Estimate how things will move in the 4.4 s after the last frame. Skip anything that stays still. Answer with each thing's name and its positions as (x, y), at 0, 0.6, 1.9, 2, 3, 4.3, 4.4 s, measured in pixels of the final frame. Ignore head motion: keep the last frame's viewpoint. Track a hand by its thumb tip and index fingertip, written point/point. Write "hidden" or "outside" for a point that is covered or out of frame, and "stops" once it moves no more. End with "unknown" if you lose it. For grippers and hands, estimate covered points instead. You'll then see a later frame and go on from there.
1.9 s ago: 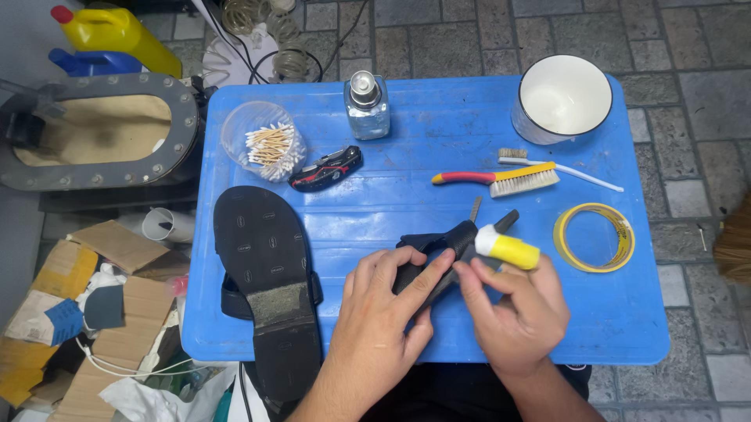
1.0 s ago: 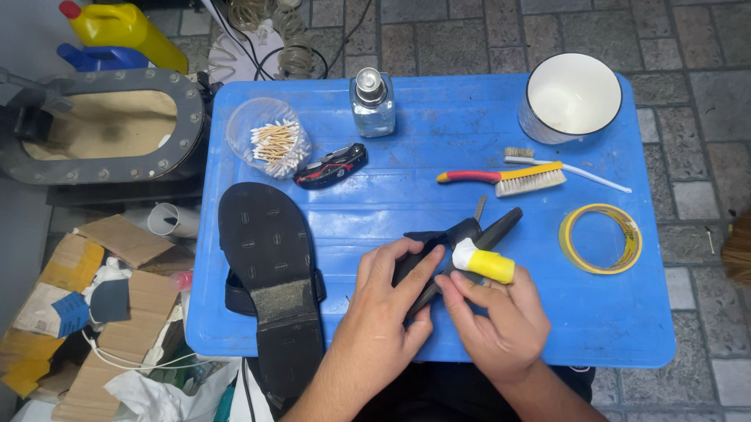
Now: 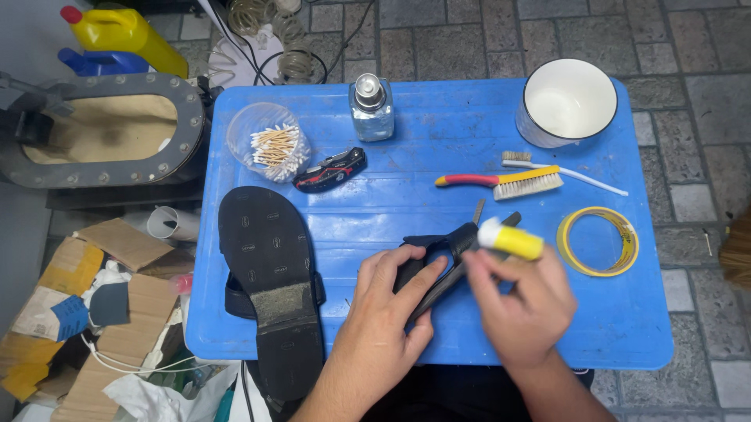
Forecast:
black slide sandal: (452, 260) (456, 261) (434, 260) (446, 251) (436, 260) (366, 266) (366, 266)
small dark sandpaper piece: (479, 250) (457, 271) (536, 253) (528, 269) (523, 302) (507, 296) (516, 294)
red and yellow scrub brush: (501, 182) (501, 182) (501, 182) (501, 182) (501, 182) (412, 168) (258, 189)
left hand: (427, 316)/(444, 259) (423, 321)/(444, 262) (428, 267)/(425, 262) (451, 276)/(442, 261) (436, 275)/(442, 266) (388, 165)/(384, 152) (239, 238)/(213, 213)
right hand: (463, 256)/(484, 252) (456, 266)/(476, 260) (523, 261)/(548, 234) (519, 283)/(544, 246) (523, 311)/(526, 276) (508, 296)/(522, 272) (512, 285)/(524, 264)

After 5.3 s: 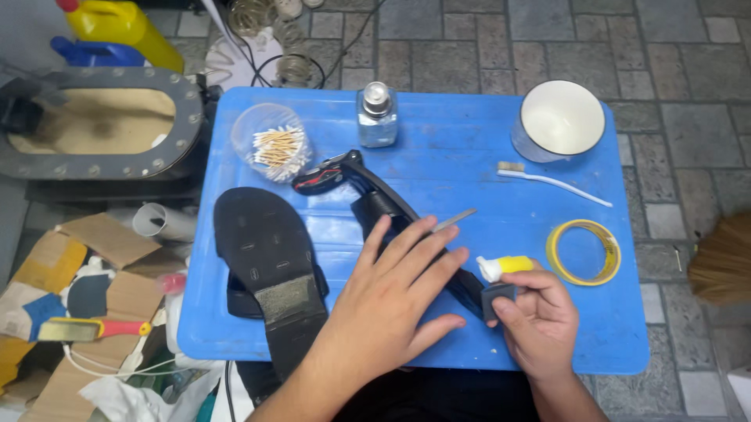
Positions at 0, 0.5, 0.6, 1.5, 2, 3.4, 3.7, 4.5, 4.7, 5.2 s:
black slide sandal: (397, 217) (428, 237) (429, 236) (419, 231) (420, 227) (424, 237) (424, 233) (425, 222) stops
small dark sandpaper piece: (498, 299) (491, 292) (476, 281) (473, 278) (490, 295) (501, 293) (469, 254) (487, 288) (468, 255) (474, 263)
left hand: (460, 323)/(458, 258) (458, 298)/(444, 264) (460, 299)/(445, 262) (460, 300)/(448, 263) (460, 297)/(449, 260) (454, 293)/(449, 206) (455, 292)/(451, 207) (455, 291)/(435, 185) (457, 290)/(421, 177) (454, 294)/(432, 181)
right hand: (500, 303)/(510, 277) (484, 299)/(487, 270) (469, 289)/(474, 263) (466, 292)/(476, 265) (475, 298)/(488, 271) (484, 291)/(493, 270) (454, 263)/(465, 242) (469, 298)/(483, 273) (454, 264)/(463, 244) (460, 275)/(474, 253)

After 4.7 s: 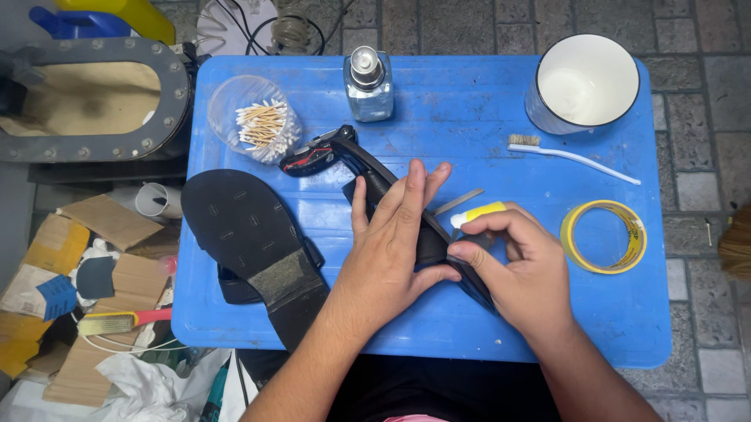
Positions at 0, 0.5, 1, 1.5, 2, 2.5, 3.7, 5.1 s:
black slide sandal: (417, 225) (417, 226) (420, 227) (423, 229) (429, 231) (426, 229) (412, 233) (424, 239)
small dark sandpaper piece: (474, 244) (480, 253) (490, 263) (500, 288) (504, 293) (498, 281) (500, 287) (475, 258)
left hand: (461, 284)/(414, 163) (458, 288)/(429, 167) (465, 296)/(438, 172) (472, 304)/(441, 172) (475, 303)/(444, 171) (471, 300)/(444, 171) (449, 297)/(429, 183) (431, 273)/(414, 229)
right hand: (458, 254)/(468, 232) (465, 265)/(480, 242) (468, 268)/(486, 244) (477, 289)/(497, 267) (481, 295)/(501, 274) (472, 278)/(490, 261) (482, 289)/(490, 263) (473, 265)/(469, 257)

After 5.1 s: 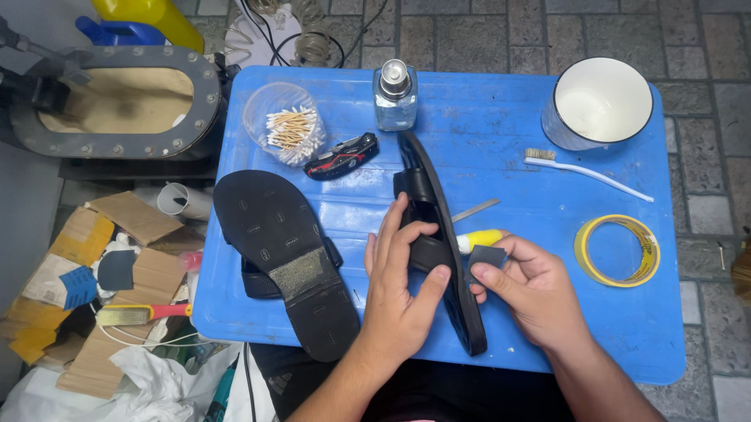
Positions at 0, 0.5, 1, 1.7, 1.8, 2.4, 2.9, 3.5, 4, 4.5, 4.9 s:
small dark sandpaper piece: (487, 260) (481, 239) (481, 246) (480, 265) (479, 239) (479, 274) (480, 265) (481, 259) (479, 281) (483, 312) (481, 310)
left hand: (447, 269)/(431, 227) (454, 259)/(443, 219) (448, 256)/(439, 224) (453, 252)/(441, 226) (452, 251)/(439, 227) (446, 247)/(436, 229) stops
right hand: (485, 267)/(481, 259) (479, 247)/(468, 229) (469, 261)/(472, 244) (468, 274)/(479, 270) (467, 254)/(482, 254) (468, 283)/(482, 285) (466, 271)/(493, 272) (467, 273)/(499, 268) (468, 295)/(504, 297) (465, 321)/(503, 326) (464, 314)/(501, 318)

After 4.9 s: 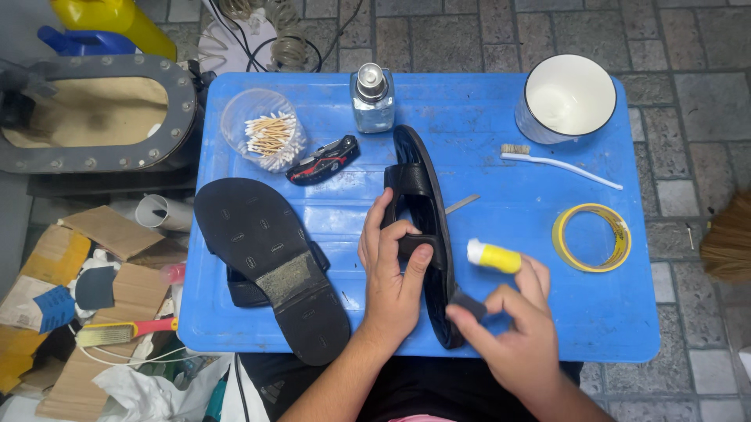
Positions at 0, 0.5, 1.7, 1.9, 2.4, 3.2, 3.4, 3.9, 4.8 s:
black slide sandal: (427, 232) (429, 233) (435, 199) (431, 199) (429, 195) stops
small dark sandpaper piece: (467, 306) (470, 222) (540, 215) (527, 218) (459, 226) (420, 226) (423, 222) (430, 210) (421, 226)
left hand: (428, 247)/(416, 228) (429, 250)/(415, 229) (413, 243)/(386, 189) (406, 251)/(373, 208) (412, 260)/(389, 201) (404, 263)/(390, 201) stops
right hand: (451, 311)/(487, 312) (461, 235)/(484, 234) (529, 221)/(535, 207) (523, 218)/(529, 208) (455, 234)/(478, 213) (413, 234)/(415, 217) (416, 230)/(419, 214) (419, 226)/(418, 211) (423, 232)/(415, 213)

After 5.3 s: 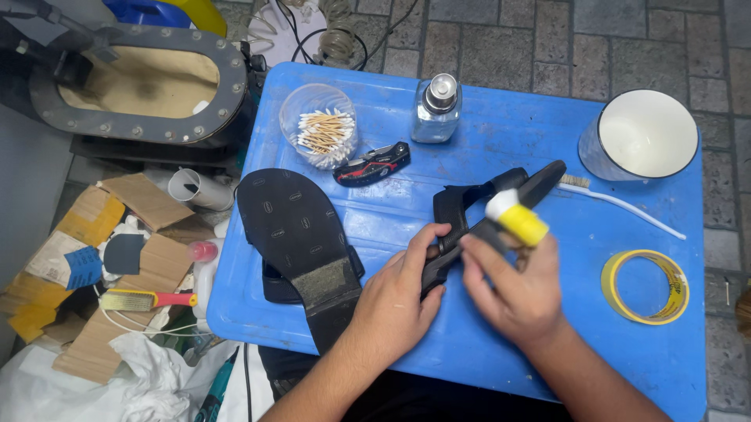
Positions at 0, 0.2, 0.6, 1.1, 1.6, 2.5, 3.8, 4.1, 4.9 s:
small dark sandpaper piece: (487, 236) (475, 246) (479, 249) (457, 266) (466, 258) (480, 233) (446, 261) (462, 244) (506, 243)
right hand: (465, 258)/(469, 239) (462, 272)/(462, 252) (472, 269)/(469, 253) (463, 278)/(460, 254) (466, 270)/(465, 250) (463, 255)/(461, 240) (462, 262)/(449, 247) (463, 256)/(455, 243) (498, 259)/(506, 250)

